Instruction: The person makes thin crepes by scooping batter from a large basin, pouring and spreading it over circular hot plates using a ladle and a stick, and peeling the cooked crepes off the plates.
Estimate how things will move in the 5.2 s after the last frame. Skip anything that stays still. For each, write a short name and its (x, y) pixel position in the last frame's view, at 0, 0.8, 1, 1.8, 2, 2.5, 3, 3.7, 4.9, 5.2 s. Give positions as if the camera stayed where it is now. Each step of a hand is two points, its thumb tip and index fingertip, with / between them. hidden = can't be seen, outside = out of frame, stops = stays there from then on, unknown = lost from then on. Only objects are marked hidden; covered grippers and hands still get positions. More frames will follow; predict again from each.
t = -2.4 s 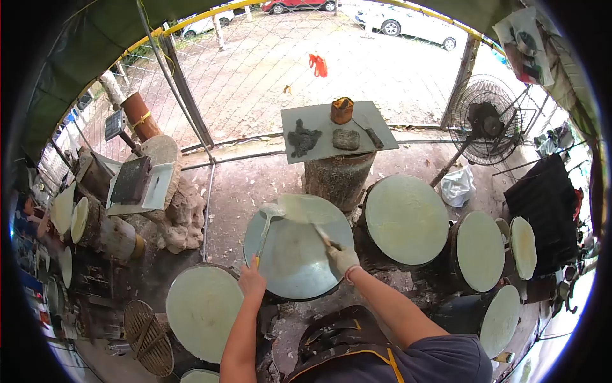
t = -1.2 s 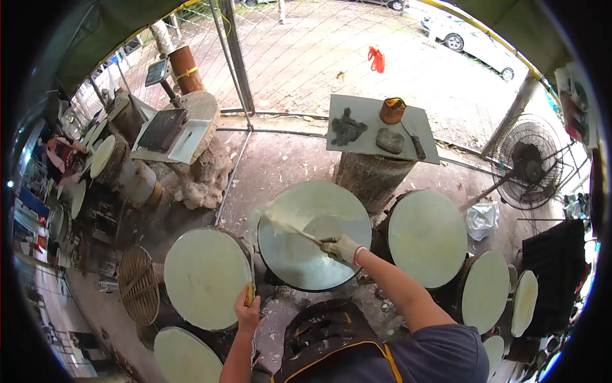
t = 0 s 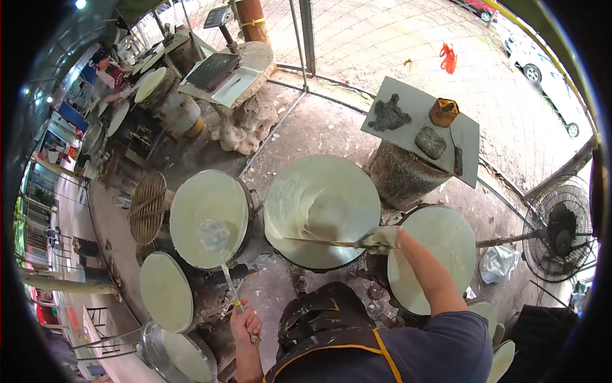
long-handled metal ladle: (225, 268) (218, 290) (201, 294) (190, 305) (194, 308) (246, 321) (282, 326) (260, 307) (300, 296) (291, 299)
long flat spreader stick with wooden handle: (339, 243) (339, 260) (277, 276) (274, 282) (301, 282) (332, 279) (354, 266) (369, 265) (362, 234) (359, 239)
left hand: (247, 311)/(245, 301) (227, 332)/(232, 325) (203, 331)/(208, 324) (189, 339)/(193, 333) (194, 343)/(199, 339) (250, 358)/(257, 354) (283, 365)/(286, 357) (256, 344)/(259, 337) (293, 332)/(296, 327) (286, 327)/(289, 326)
right hand: (361, 238)/(362, 242) (351, 281)/(348, 281) (281, 296)/(280, 290) (271, 297)/(275, 294) (290, 295)/(292, 294) (335, 305)/(338, 301) (354, 288)/(357, 283) (360, 279)/(362, 269) (367, 243)/(367, 238) (363, 250)/(362, 242)

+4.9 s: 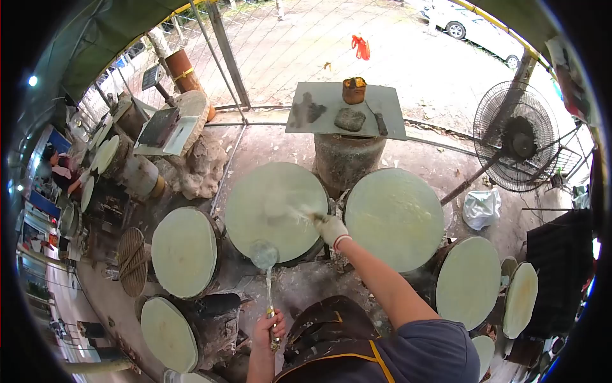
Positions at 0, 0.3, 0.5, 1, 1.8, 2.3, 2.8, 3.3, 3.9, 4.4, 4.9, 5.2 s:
long-handled metal ladle: (268, 281) (262, 287) (254, 272) (251, 255) (176, 369) outside (157, 368) (157, 351) (163, 380) outside outside outside
long flat spreader stick with wooden handle: (311, 214) (310, 220) (309, 234) (316, 251) (191, 305) (142, 304) (189, 226) (198, 230) (75, 254) (83, 281) (132, 296) (134, 328)
large round cooked crepe: (169, 334) (169, 334) (169, 334) (169, 334) (169, 334) (168, 337) (177, 256) (186, 254) (122, 272) (104, 252) (132, 262) (132, 261)
left hand: (274, 317)/(275, 312) (266, 315)/(270, 313) (265, 299)/(265, 302) (264, 293)/(267, 293) outside/(194, 382) outside (169, 381)/(170, 379) (170, 367)/(170, 363) outside outside outside outside
right hand: (317, 220)/(318, 218) (316, 228)/(315, 223) (317, 241)/(314, 237) (321, 257)/(318, 251) (206, 323)/(211, 322) (159, 318)/(161, 316) (188, 242)/(195, 238) (200, 244)/(207, 241) (94, 273)/(96, 270) (85, 269)/(85, 263) (135, 284)/(136, 281) (139, 327)/(138, 323)

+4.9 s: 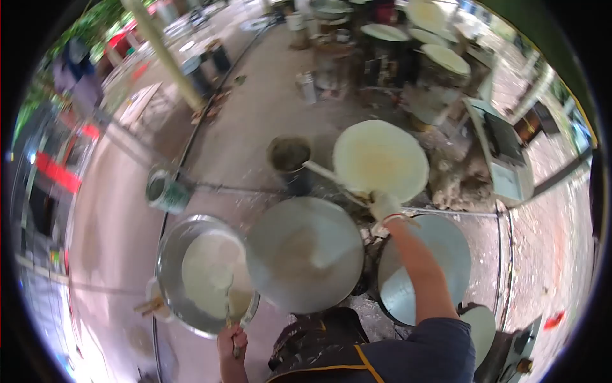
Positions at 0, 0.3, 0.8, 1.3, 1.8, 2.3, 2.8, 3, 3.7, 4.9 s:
long-handled metal ladle: (228, 299) (199, 305) (192, 319) (164, 289) (199, 296) (70, 255) (265, 357) (361, 368) (445, 286) (450, 247)
long flat spreader stick with wooden handle: (346, 190) (302, 217) (227, 312) (192, 291) (220, 301) (100, 276) (302, 332) (388, 366) (443, 323) (446, 313)
left hand: (234, 325)/(238, 322) (208, 325)/(212, 324) (200, 340)/(199, 338) (175, 319)/(175, 320) (205, 310)/(203, 312) (94, 293)/(94, 290) (255, 372)/(246, 373) (344, 377)/(331, 381) (422, 303)/(424, 296) (417, 258)/(421, 250)
right hand: (372, 201)/(374, 198) (314, 237)/(316, 225) (234, 311)/(241, 312) (201, 302)/(202, 304) (224, 307)/(225, 307) (107, 289)/(109, 288) (309, 350)/(311, 337) (388, 382)/(393, 371) (427, 340)/(434, 335) (437, 322)/(439, 317)

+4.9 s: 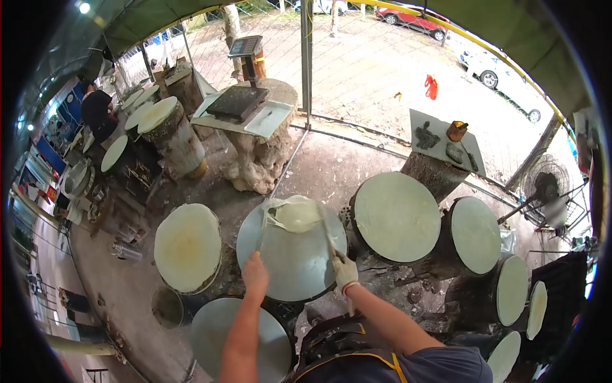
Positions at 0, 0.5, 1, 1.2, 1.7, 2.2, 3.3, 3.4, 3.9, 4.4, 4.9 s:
long-handled metal ladle: (264, 226) (251, 241) (239, 261) (244, 266) (226, 284) (243, 302) (303, 309) (303, 313) (222, 366) outside outside
long flat spreader stick with wooden handle: (332, 244) (298, 239) (316, 234) (288, 247) (307, 224) (286, 247) (326, 265) (339, 267) (302, 310) (301, 315) (338, 286)
left hand: (260, 262)/(255, 256) (240, 285)/(237, 266) (235, 308)/(229, 289) (242, 316)/(235, 297) (262, 324)/(258, 321) (285, 328)/(282, 329) (330, 347)/(320, 343) (326, 349)/(317, 345) outside outside outside
right hand: (335, 257)/(334, 251) (308, 255)/(307, 253) (319, 243)/(316, 242) (301, 253)/(299, 251) (318, 235)/(312, 235) (305, 243)/(308, 246) (344, 261)/(339, 262) (353, 266)/(348, 266) (306, 324)/(307, 319) (302, 327)/(303, 320) (348, 301)/(347, 299)

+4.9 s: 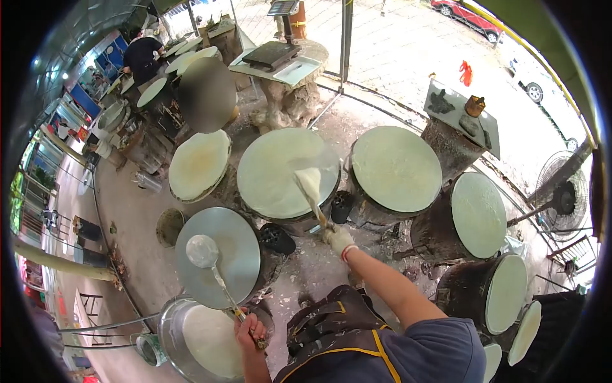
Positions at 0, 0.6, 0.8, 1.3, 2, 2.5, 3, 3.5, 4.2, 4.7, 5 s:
long-handled metal ladle: (219, 280) (274, 251) (274, 252) (267, 247) (297, 240) (288, 200) (280, 199) (207, 239) (181, 258) (173, 269) (174, 277)
long flat spreader stick with wooden handle: (319, 214) (338, 226) (336, 169) (328, 185) (329, 167) (324, 205) (312, 206) (285, 220) (239, 256) (223, 248) (215, 249)
left hand: (246, 318)/(244, 309) (303, 288)/(298, 283) (295, 289)/(293, 282) (280, 280)/(280, 275) (305, 268)/(305, 267) (312, 223)/(308, 225) (289, 233)/(290, 232) (237, 272)/(233, 270) (190, 282)/(183, 276) (183, 299)/(174, 287) (182, 313)/(175, 300)
right hand: (326, 230)/(326, 231) (352, 229)/(351, 227) (344, 179)/(346, 177) (330, 192)/(329, 188) (339, 173)/(336, 171) (335, 214)/(331, 217) (328, 213)/(324, 211) (298, 235)/(293, 228) (245, 268)/(250, 263) (229, 258)/(230, 253) (224, 258)/(225, 255)

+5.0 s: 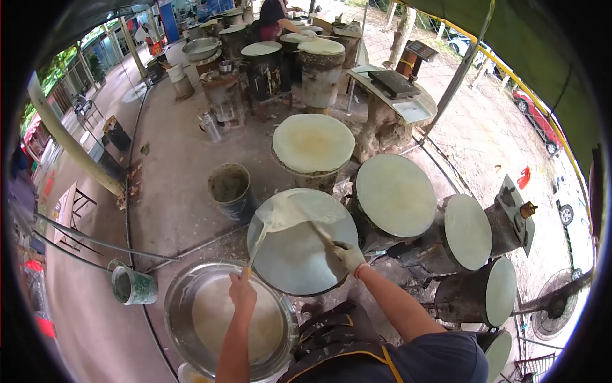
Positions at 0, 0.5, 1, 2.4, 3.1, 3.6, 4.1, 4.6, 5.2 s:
long-handled metal ladle: (259, 241) (217, 239) (228, 311) (267, 351) outside outside (288, 371) (330, 343) (310, 344)
long flat spreader stick with wooden handle: (323, 233) (306, 231) (309, 245) (339, 259) (289, 317) (317, 297) (343, 276) (359, 296) (361, 258)
left hand: (247, 284)/(246, 266) (223, 283)/(213, 274) (264, 331)/(262, 329) (295, 366)/(292, 363) outside outside outside (353, 369)/(350, 363) (330, 370)/(327, 365)
right hand: (332, 246)/(329, 243) (318, 243)/(317, 241) (335, 247)/(330, 248) (359, 255)/(355, 258) (290, 334)/(289, 331) (317, 318)/(315, 317) (351, 296)/(352, 295) (378, 300)/(377, 300) (361, 272)/(358, 267)

